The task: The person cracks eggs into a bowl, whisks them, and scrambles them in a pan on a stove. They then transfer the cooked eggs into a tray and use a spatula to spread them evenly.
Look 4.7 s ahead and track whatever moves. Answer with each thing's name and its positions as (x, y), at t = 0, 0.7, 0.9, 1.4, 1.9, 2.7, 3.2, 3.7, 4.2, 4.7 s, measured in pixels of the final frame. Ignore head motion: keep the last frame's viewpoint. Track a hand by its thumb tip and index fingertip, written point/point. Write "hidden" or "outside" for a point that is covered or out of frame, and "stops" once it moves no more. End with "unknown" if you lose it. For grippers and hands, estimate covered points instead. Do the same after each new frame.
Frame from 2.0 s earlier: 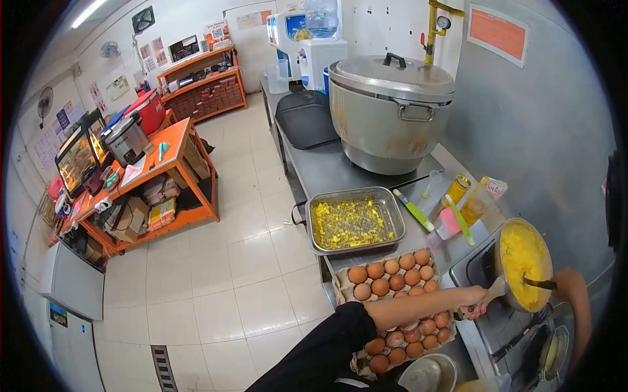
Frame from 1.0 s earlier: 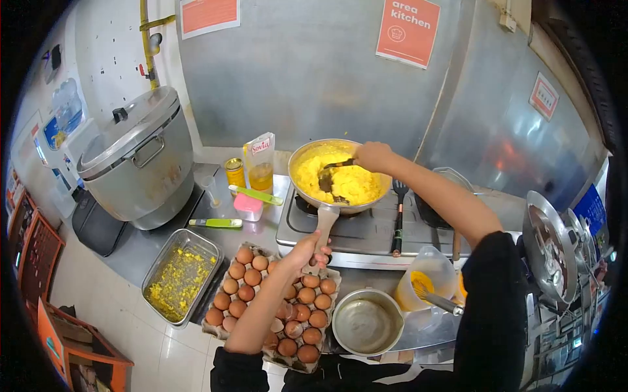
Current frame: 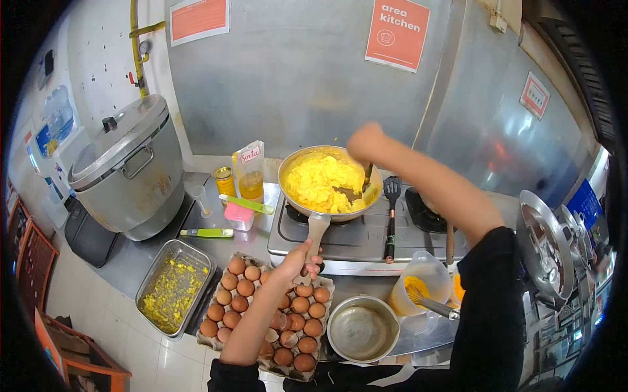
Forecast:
frying pan with beige handle: (330, 183) (324, 185) (320, 189) (310, 195) (314, 191) (332, 183) stops
silicone spatula with black handle: (367, 177) (350, 199) (349, 198) hidden hidden (359, 161) (336, 174) (332, 174) (369, 157) (352, 162)
right hand: (366, 165)/(360, 157) (351, 178)/(350, 175) (333, 164)/(333, 163) (331, 169)/(330, 168) (349, 183)/(351, 182) (402, 153)/(376, 149) (355, 194)/(355, 187) (350, 174)/(353, 173) (373, 150)/(380, 153) (376, 154)/(373, 152)

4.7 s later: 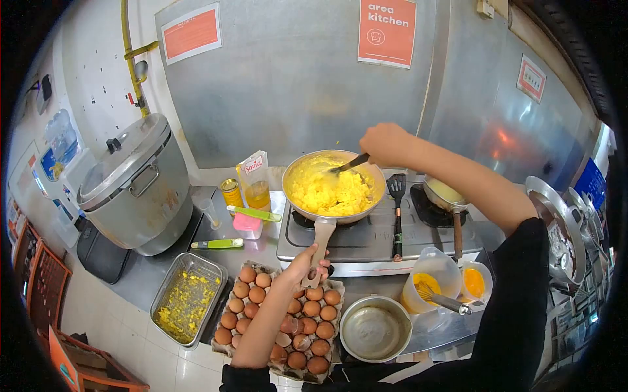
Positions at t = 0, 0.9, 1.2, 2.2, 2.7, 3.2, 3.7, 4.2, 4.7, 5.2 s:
silicone spatula with black handle: (350, 165) (343, 164) (333, 155) (349, 166) (338, 164) (320, 167) (378, 165) (326, 155) (360, 158) (328, 196)
right hand: (373, 154)/(371, 153) (360, 165)/(358, 164) (360, 145)/(352, 144) (364, 189)/(363, 186) (360, 169)/(357, 167) (351, 149)/(334, 155) (400, 162)/(398, 164) (349, 145)/(353, 141) (396, 148)/(384, 144) (350, 193)/(350, 191)

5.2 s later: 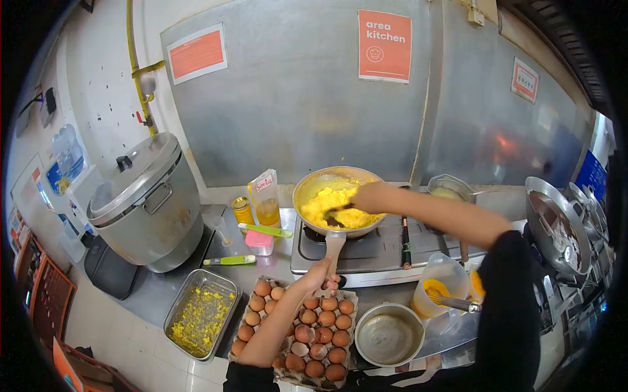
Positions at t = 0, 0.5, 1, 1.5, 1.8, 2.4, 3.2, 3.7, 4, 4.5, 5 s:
frying pan with beige handle: (341, 202) (336, 204) (337, 205) (338, 204) (338, 204) (341, 202) (342, 199) (338, 200) (335, 201) (345, 195) (351, 192)
silicone spatula with black handle: (339, 210) (332, 212) (329, 210) (327, 205) (345, 188) (340, 190) (370, 194) (354, 184) (345, 179) (367, 182) (344, 183)
right hand: (360, 206)/(360, 205) (351, 205)/(359, 202) (348, 202)/(351, 198) (345, 204)/(350, 199) (358, 187)/(359, 185) (357, 190)/(358, 189) (351, 176)/(353, 177) (348, 181)/(343, 183) (342, 179)/(338, 184) (371, 164)/(373, 163) (364, 189)/(364, 187)

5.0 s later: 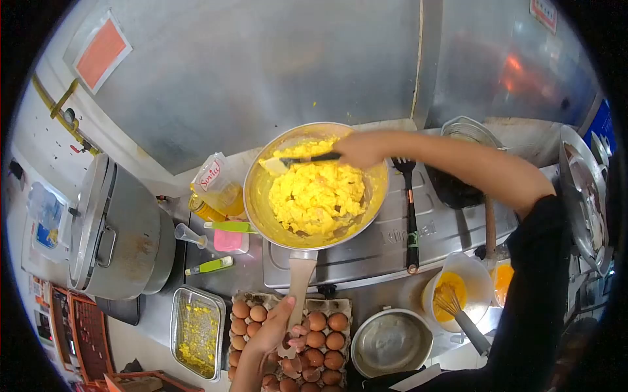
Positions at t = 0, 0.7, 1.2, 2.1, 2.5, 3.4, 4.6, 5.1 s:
silicone spatula with black handle: (309, 160) (336, 191) (347, 172) (349, 180) (304, 176) (312, 181) (341, 192) (318, 190)
right hand: (341, 164)/(342, 159) (366, 166)/(388, 156) (365, 131)/(388, 119) (364, 139)/(384, 127) (322, 152)/(347, 148) (326, 150)/(353, 136) (353, 161)/(385, 140) (327, 177)/(357, 146)

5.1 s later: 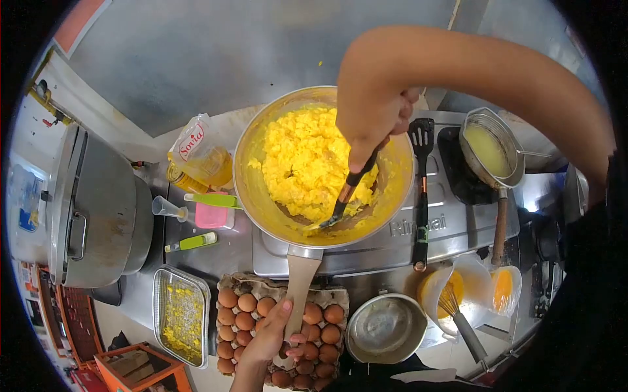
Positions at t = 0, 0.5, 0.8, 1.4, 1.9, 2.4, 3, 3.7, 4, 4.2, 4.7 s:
frying pan with beige handle: (323, 168) (323, 169) (324, 168) (323, 168) (323, 172) (324, 173) (316, 175) (305, 215) (291, 235) (289, 246) (290, 243)
silicone spatula with black handle: (348, 189) (363, 191) (342, 180) (347, 179) (328, 184) (306, 152) (314, 200) (384, 241) (309, 227) (322, 165) (362, 180)
left hand: (288, 301)/(305, 311) (291, 301)/(307, 310) (293, 302)/(309, 311) (293, 299)/(311, 311) (293, 311)/(307, 312) (293, 310)/(308, 320) (296, 310)/(307, 314) (290, 313)/(303, 322) stops
right hand: (361, 171)/(411, 136) (364, 174)/(405, 141) (377, 167)/(382, 146) (362, 138)/(388, 129) (340, 154)/(375, 147) (353, 150)/(352, 141) (349, 192)/(382, 182) (432, 211)/(459, 180) (330, 221)/(341, 196) (338, 153)/(364, 138) (380, 172)/(401, 155)

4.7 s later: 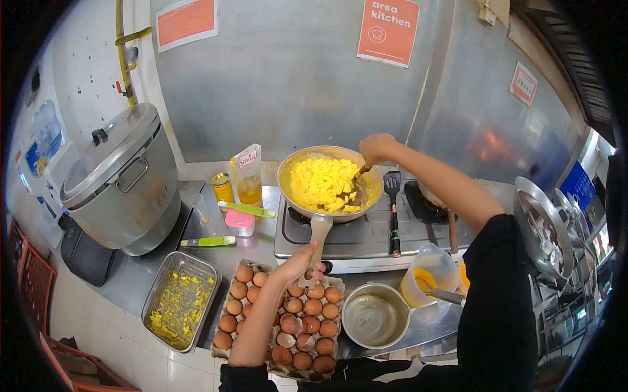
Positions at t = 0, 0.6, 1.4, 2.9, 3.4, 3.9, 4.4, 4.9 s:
silicone spatula with black handle: (359, 173) (362, 158) (342, 171) (359, 178) (335, 196) (321, 186) (376, 152) (352, 148)
right hand: (367, 168)/(377, 161) (363, 141)/(361, 139) (385, 169)/(370, 165) (406, 169)/(389, 165) (361, 208)/(356, 199) (345, 195)/(345, 194) (392, 146)/(398, 148) (372, 147)/(372, 143)

